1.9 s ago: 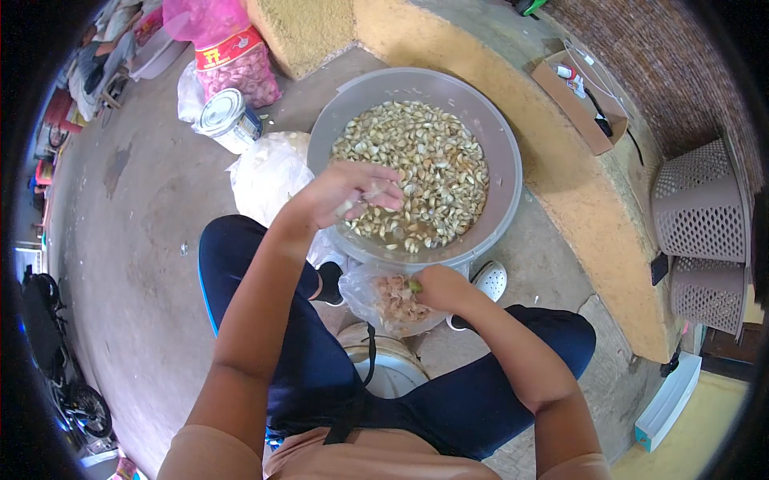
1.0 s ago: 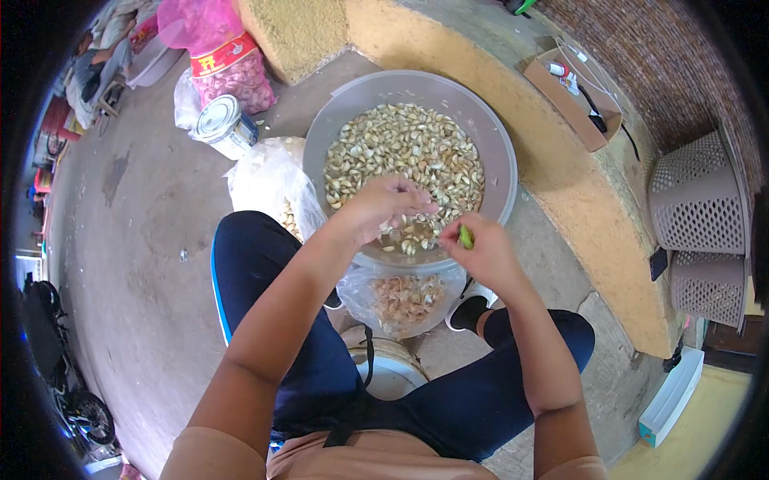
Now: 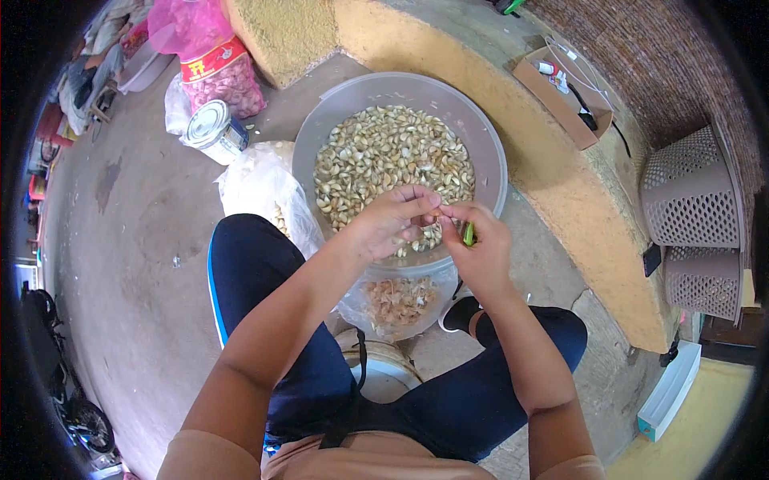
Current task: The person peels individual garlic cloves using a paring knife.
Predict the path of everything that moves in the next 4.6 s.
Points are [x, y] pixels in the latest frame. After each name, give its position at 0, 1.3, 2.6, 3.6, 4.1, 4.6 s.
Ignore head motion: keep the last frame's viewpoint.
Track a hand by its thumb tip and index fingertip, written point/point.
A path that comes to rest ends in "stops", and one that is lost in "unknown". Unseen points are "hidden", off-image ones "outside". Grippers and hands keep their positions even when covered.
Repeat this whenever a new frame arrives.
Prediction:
green-handled paring knife: [469, 234] [480, 225] [470, 219] [467, 216] [476, 218] [476, 219]
garlic clove: [437, 209] [452, 201] [455, 213] [453, 208] [457, 210] [458, 213]
left hand: [433, 196]/[433, 202] [440, 204]/[442, 192] [446, 207]/[450, 204] [444, 201]/[448, 200] [452, 216]/[457, 203] [448, 212]/[453, 206]
right hand: [444, 223]/[449, 212] [453, 214]/[457, 200] [442, 222]/[467, 221] [442, 219]/[467, 212] stops

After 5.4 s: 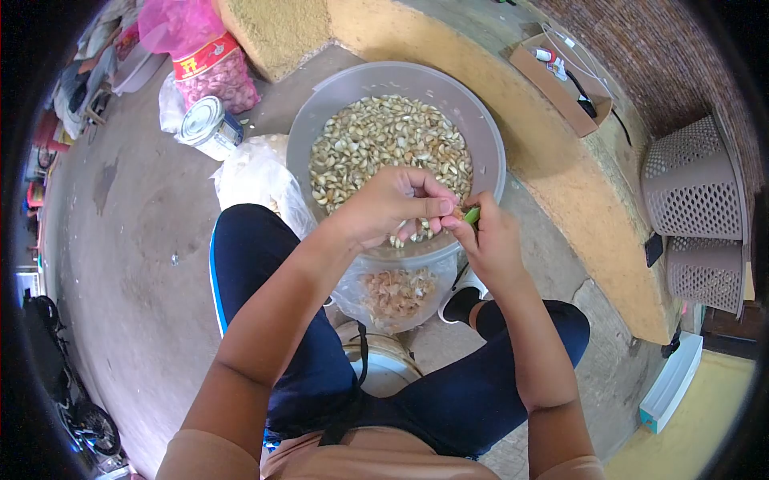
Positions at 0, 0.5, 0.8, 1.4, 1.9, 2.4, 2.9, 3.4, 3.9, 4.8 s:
green-handled paring knife: [472, 216] [471, 214] [470, 215] [462, 219] [460, 219] [489, 228] [486, 224] [478, 232] [474, 225] [488, 215]
garlic clove: [458, 211] [459, 204] [459, 204] [457, 205] [442, 185] [453, 193] [452, 198] [459, 192] [442, 173] [456, 204]
left hand: [448, 204]/[448, 205] [449, 198]/[450, 198] [449, 196]/[452, 199] [450, 197]/[452, 197] [434, 174]/[443, 174] [439, 195]/[444, 185] [445, 199]/[442, 192] [450, 195]/[450, 186] [438, 180]/[441, 175] [446, 203]/[447, 206]
right hand: [440, 222]/[467, 207] [441, 215]/[463, 207] [442, 215]/[465, 210] [440, 223]/[467, 213] [437, 227]/[462, 218] [461, 203]/[464, 193] [465, 197]/[462, 196] [464, 195]/[457, 196] [450, 208]/[449, 211] [463, 211]/[471, 202]

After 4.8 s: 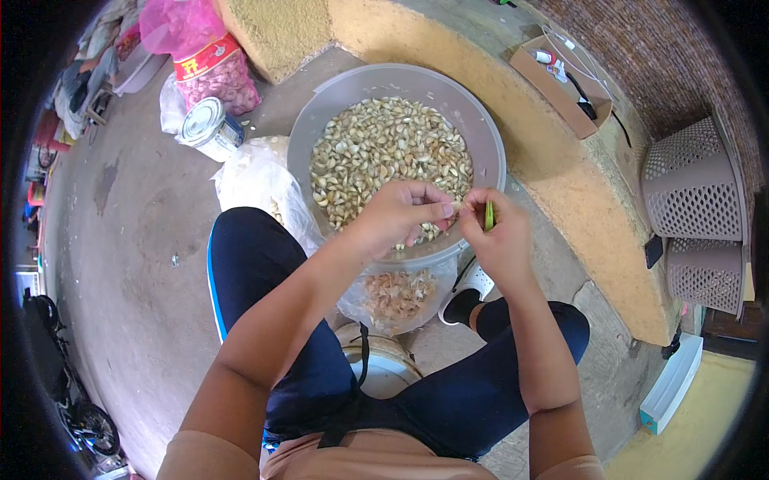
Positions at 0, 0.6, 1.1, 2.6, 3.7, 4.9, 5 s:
green-handled paring knife: [489, 217] [477, 218] [475, 223] [433, 245] [400, 258] [469, 216] [468, 216]
garlic clove: [457, 206] [454, 201] [445, 193] [401, 213] hidden hidden hidden
garlic clove: hidden hidden hidden hidden [351, 193] [450, 201] [450, 199]
left hand: [447, 206]/[447, 208] [442, 200]/[453, 201] [430, 186]/[445, 188] [395, 209]/[406, 223] [348, 194]/[349, 173] [441, 204]/[451, 182] [442, 204]/[454, 181]
right hand: [463, 213]/[471, 205] [457, 209]/[464, 202] [452, 219]/[460, 210] [411, 250]/[416, 236] [396, 270]/[397, 257] [442, 215]/[459, 220] [443, 215]/[460, 219]

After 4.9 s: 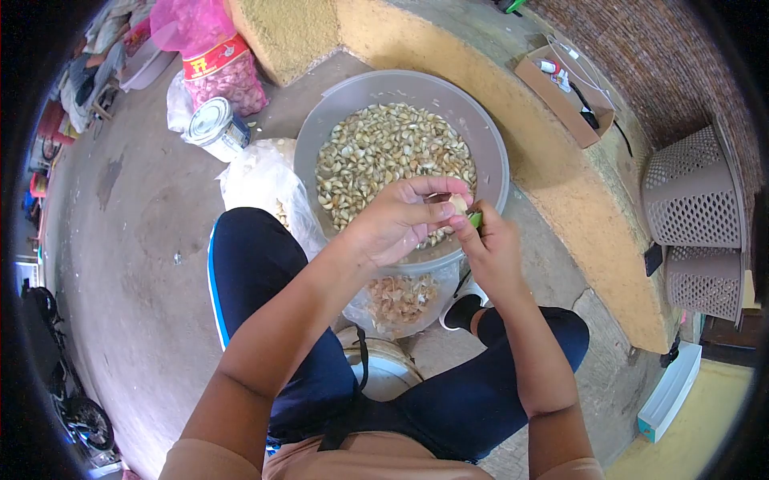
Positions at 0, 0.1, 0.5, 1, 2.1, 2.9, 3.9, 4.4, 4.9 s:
green-handled paring knife: [475, 221] [475, 220] [470, 224] [471, 228] [487, 242] [488, 242] [493, 240] [486, 247] [493, 243]
left hand: [449, 208]/[459, 188] [450, 208]/[461, 186] [453, 206]/[458, 184] [454, 214]/[453, 211] [451, 206]/[454, 197] [448, 207]/[462, 201] [458, 209]/[468, 192] [446, 221]/[447, 212] [453, 213]/[457, 203]
right hand: [449, 219]/[465, 224] [450, 218]/[466, 224] [446, 224]/[468, 223] [450, 233]/[475, 228] [469, 211]/[463, 205] [468, 212]/[464, 210] [476, 211]/[473, 206] [458, 224]/[459, 220] [477, 209]/[471, 207]

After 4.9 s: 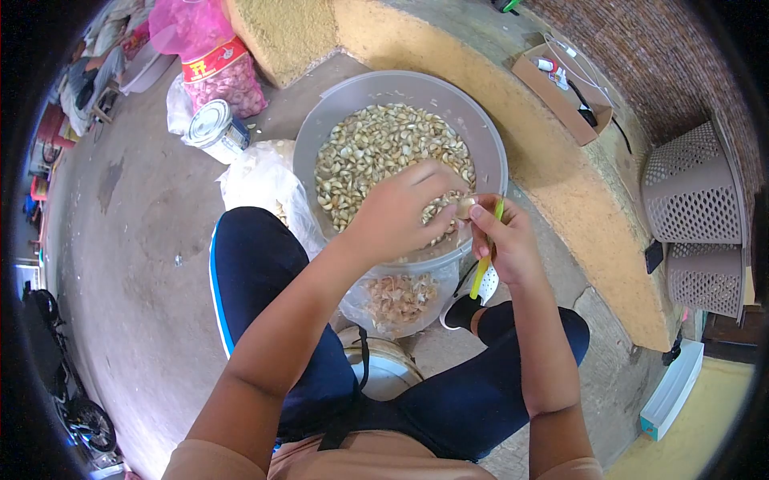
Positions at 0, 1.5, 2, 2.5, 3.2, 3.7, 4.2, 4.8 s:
green-handled paring knife: [489, 240] [479, 226] [480, 237] [486, 251] [485, 245] [491, 238] [485, 224] [478, 224]
left hand: [449, 210]/[452, 200] [446, 219]/[439, 209] [450, 217]/[448, 209] [445, 216]/[460, 187] [455, 213]/[448, 199] [445, 227]/[457, 205] [445, 227]/[465, 211] [451, 225]/[461, 214]
right hand: [472, 206]/[467, 204] [462, 218]/[461, 205] [463, 213]/[462, 208] [472, 214]/[467, 222] [477, 206]/[470, 213] [466, 235]/[469, 222] [456, 235]/[478, 224] [450, 232]/[476, 221]

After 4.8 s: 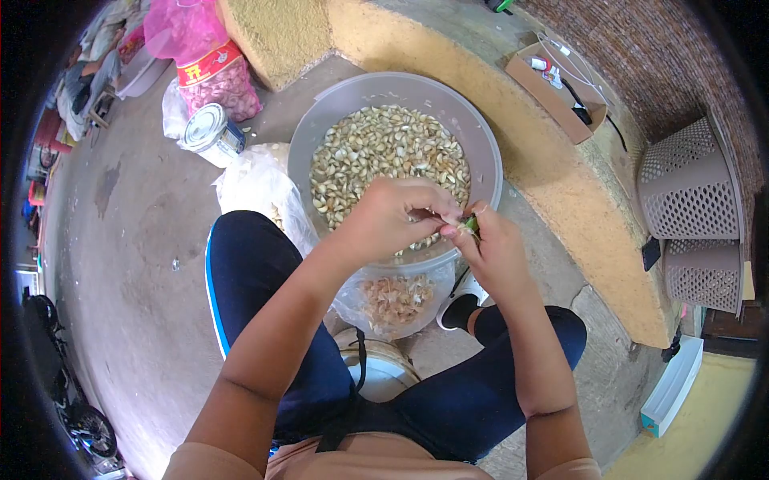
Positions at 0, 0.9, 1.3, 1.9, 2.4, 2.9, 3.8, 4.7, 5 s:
green-handled paring knife: [470, 224] [463, 226] [466, 219] [458, 233] [448, 235] [446, 233] [409, 298] [404, 295] [419, 283]
garlic clove: [457, 221] [452, 219] [449, 214] [423, 209] [408, 218] [419, 230] hidden hidden hidden
left hand: [443, 226]/[452, 215] [436, 227]/[442, 215] [444, 225]/[446, 211] [420, 199]/[433, 199] [402, 213]/[414, 207] [415, 227]/[427, 220] [260, 206]/[260, 204] [397, 291]/[398, 280] [396, 285]/[401, 280]
right hand: [442, 233]/[468, 221] [440, 231]/[458, 221] [444, 225]/[463, 214] [439, 241]/[455, 225] [423, 245]/[437, 225] [429, 235]/[438, 224] [405, 305]/[421, 297] [417, 302]/[405, 292] [435, 289]/[420, 270]

